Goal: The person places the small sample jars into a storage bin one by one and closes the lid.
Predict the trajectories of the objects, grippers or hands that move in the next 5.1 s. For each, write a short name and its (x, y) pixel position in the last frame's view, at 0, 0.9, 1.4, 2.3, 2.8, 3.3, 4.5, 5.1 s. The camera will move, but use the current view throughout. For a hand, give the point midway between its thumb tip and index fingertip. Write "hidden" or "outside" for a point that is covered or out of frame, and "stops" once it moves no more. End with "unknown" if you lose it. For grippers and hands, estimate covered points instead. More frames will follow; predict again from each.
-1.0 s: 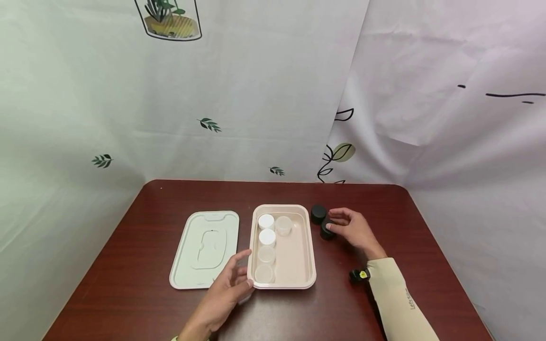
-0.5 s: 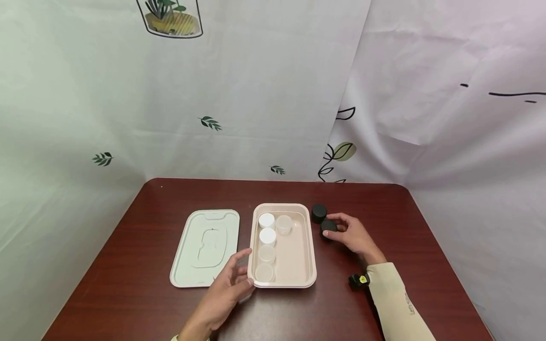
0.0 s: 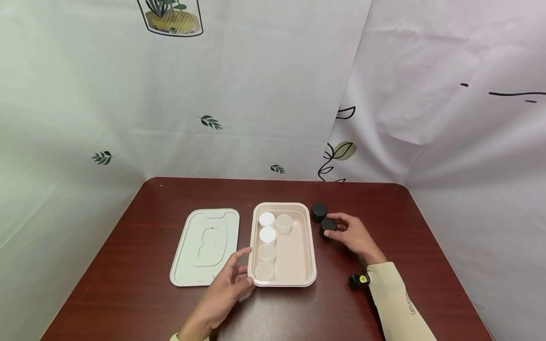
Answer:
small black jar: (328, 227) (320, 211) (309, 212) (290, 223) (288, 228) (285, 231) (283, 238) (284, 241)
right hand: (323, 226) (314, 210) (303, 211) (284, 224) (282, 230) (279, 234) (277, 241) (278, 240)

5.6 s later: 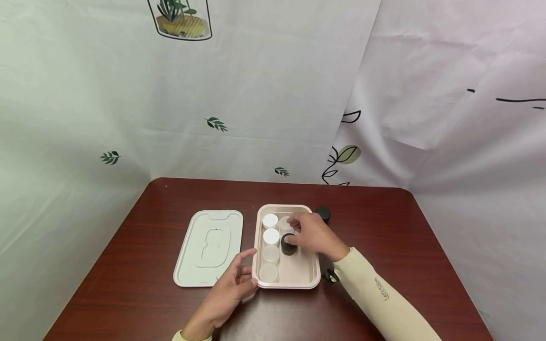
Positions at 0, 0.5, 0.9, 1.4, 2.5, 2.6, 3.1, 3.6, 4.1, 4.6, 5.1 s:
small black jar: (323, 214) (323, 214) (323, 214) (323, 214) (323, 215) (323, 215) (322, 215) (322, 214) (324, 208) (324, 202) (319, 200)
right hand: (284, 234) (292, 215) (305, 203) (313, 200) (318, 210) (318, 210) (318, 213) (317, 213) (319, 205) (318, 199) (312, 199)

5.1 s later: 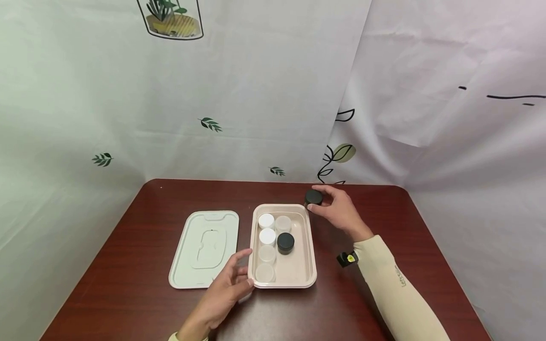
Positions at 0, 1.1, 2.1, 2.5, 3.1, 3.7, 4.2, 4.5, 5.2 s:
small black jar: (314, 199) (294, 228) (286, 247) (284, 250) (284, 254) stops
right hand: (308, 198) (287, 230) (279, 253) (277, 256) (278, 260) stops

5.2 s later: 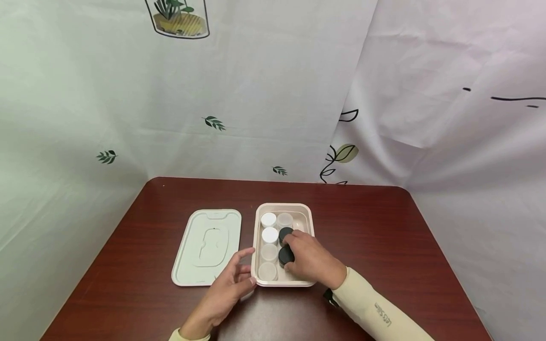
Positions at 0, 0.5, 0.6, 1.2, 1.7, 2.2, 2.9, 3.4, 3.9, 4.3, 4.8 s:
white plastic bin lid: (208, 246) (208, 246) (208, 246) (208, 246) (208, 246) (208, 246) (207, 246) (200, 248) (193, 236) (213, 220) (255, 209)
left hand: (251, 267) (234, 262) (229, 259) (177, 249) (164, 256) (168, 263) (167, 265) (160, 271) (150, 258) (170, 240) (214, 230)
right hand: (283, 260) (271, 250) (266, 249) (236, 253) (226, 253) (220, 267) (226, 266) (219, 264) (214, 256) (237, 237) (280, 213)

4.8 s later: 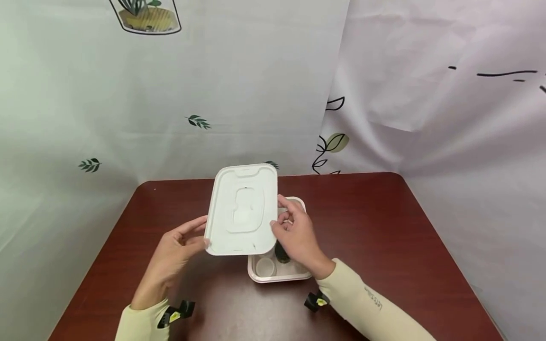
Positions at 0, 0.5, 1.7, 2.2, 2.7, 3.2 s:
white plastic bin lid: (243, 208) (273, 208) (284, 191) (281, 199) (280, 213) (280, 231)
left hand: (204, 232) (233, 229) (232, 197) (236, 202) (240, 218) (242, 233)
right hand: (270, 210) (301, 187) (316, 190) (317, 192) (307, 211) (301, 234)

